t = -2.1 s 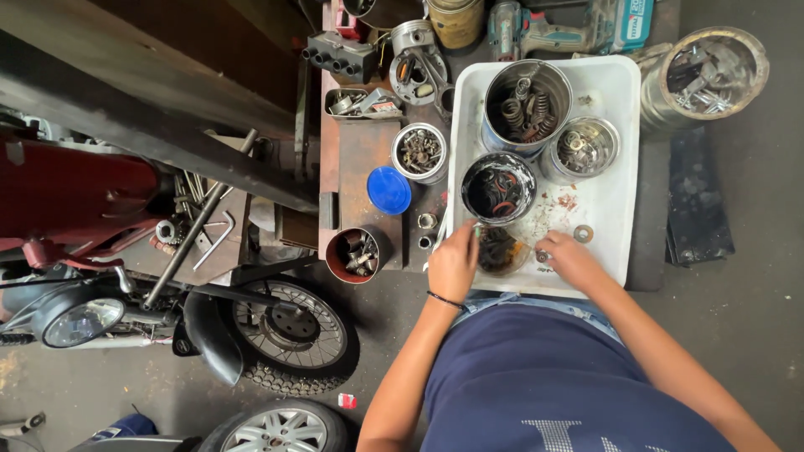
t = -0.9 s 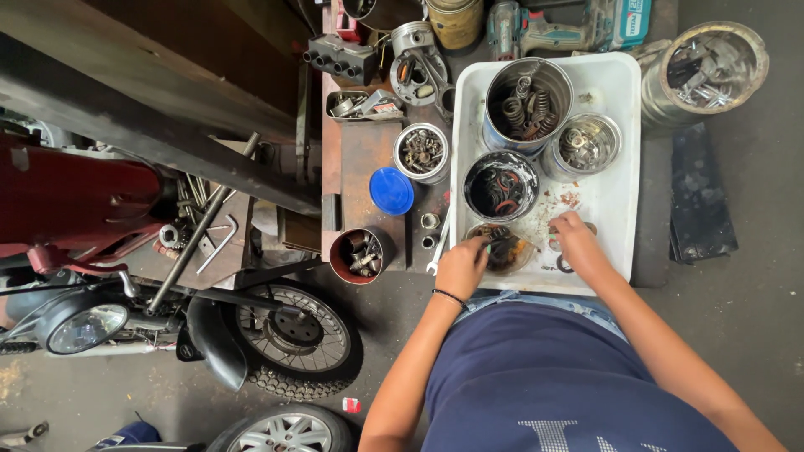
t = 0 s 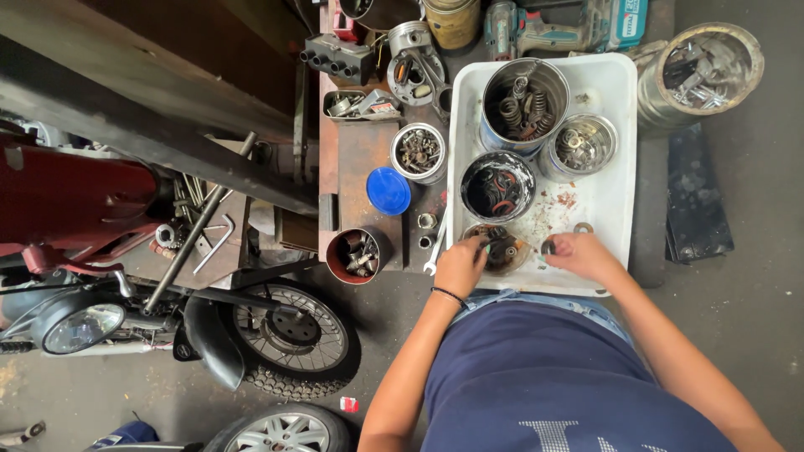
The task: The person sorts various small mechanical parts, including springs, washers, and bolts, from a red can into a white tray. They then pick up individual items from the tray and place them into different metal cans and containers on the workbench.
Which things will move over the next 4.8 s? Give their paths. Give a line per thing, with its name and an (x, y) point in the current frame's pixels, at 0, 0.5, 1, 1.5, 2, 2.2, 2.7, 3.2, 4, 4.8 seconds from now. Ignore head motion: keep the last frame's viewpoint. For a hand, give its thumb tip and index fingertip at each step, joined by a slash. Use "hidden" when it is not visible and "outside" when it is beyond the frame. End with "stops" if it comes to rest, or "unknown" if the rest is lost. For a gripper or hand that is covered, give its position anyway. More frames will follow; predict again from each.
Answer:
large rusty flat washer: (583, 229) (583, 229) (583, 229) (583, 229) (583, 229) (583, 229) (574, 224) (564, 219) (546, 221) (502, 247)
small copper washer: hidden hidden hidden hidden (565, 197) (592, 151) (582, 150) stops
right hand: (544, 263)/(555, 250) (531, 277)/(522, 237) (558, 254)/(550, 236) (572, 255)/(561, 240) (576, 206)/(574, 199) (594, 156)/(597, 147) (583, 237)/(573, 225) (572, 227)/(571, 230) (553, 225)/(561, 224) (579, 235)/(566, 226)

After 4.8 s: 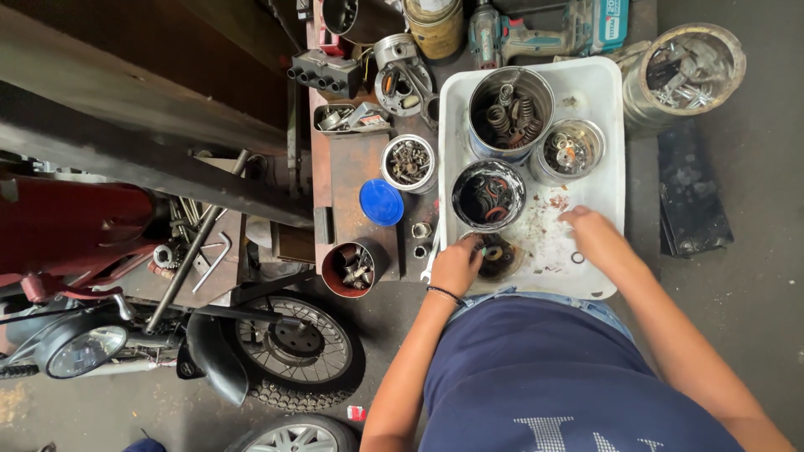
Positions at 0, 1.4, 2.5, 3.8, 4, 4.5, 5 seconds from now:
clear plastic bowl of small parts: (490, 256) (490, 256) (490, 256) (490, 256) (490, 256) (502, 258) (456, 261)
large rusty flat washer: (494, 252) (494, 252) (494, 252) (494, 252) (494, 252) (503, 251) (460, 246)
small black O-ring: (577, 257) (546, 111) hidden hidden hidden hidden hidden
small silver washer: hidden (569, 231) hidden (574, 157) hidden hidden hidden
left hand: (481, 253)/(479, 244) (479, 252)/(475, 243) (480, 252)/(479, 241) (464, 243)/(463, 232) (465, 237)/(468, 239) (473, 240)/(474, 240) (423, 257)/(425, 252)
right hand: (571, 236)/(558, 227) (555, 118)/(553, 102) (580, 236)/(576, 236) (580, 171)/(569, 159) (572, 145)/(574, 130) (521, 259)/(533, 272) (485, 245)/(511, 259)

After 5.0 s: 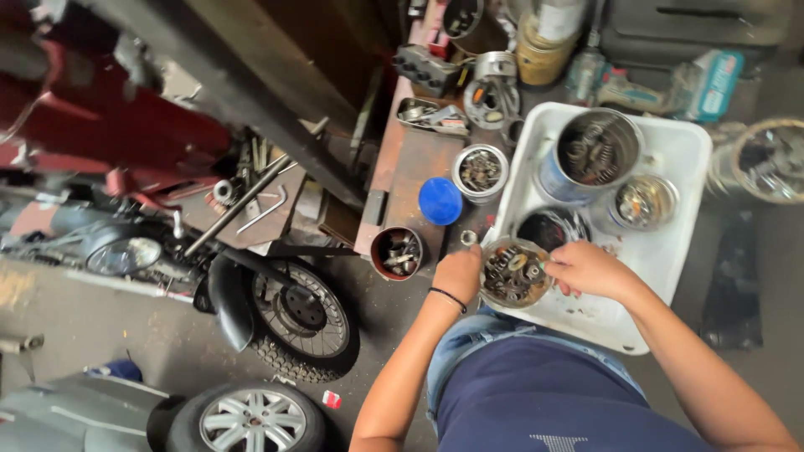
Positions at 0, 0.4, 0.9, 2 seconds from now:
clear plastic bowl of small parts: (514, 272) (428, 181) (427, 170) (435, 168)
large rusty flat washer: (518, 261) (427, 169) (426, 161) (439, 157)
left hand: (472, 264)/(475, 259) (396, 187)/(395, 182) (406, 182)/(401, 180) (529, 261)/(514, 223)
right hand: (542, 267)/(564, 289) (448, 165)/(465, 177) (440, 150)/(452, 152) (575, 238)/(588, 219)

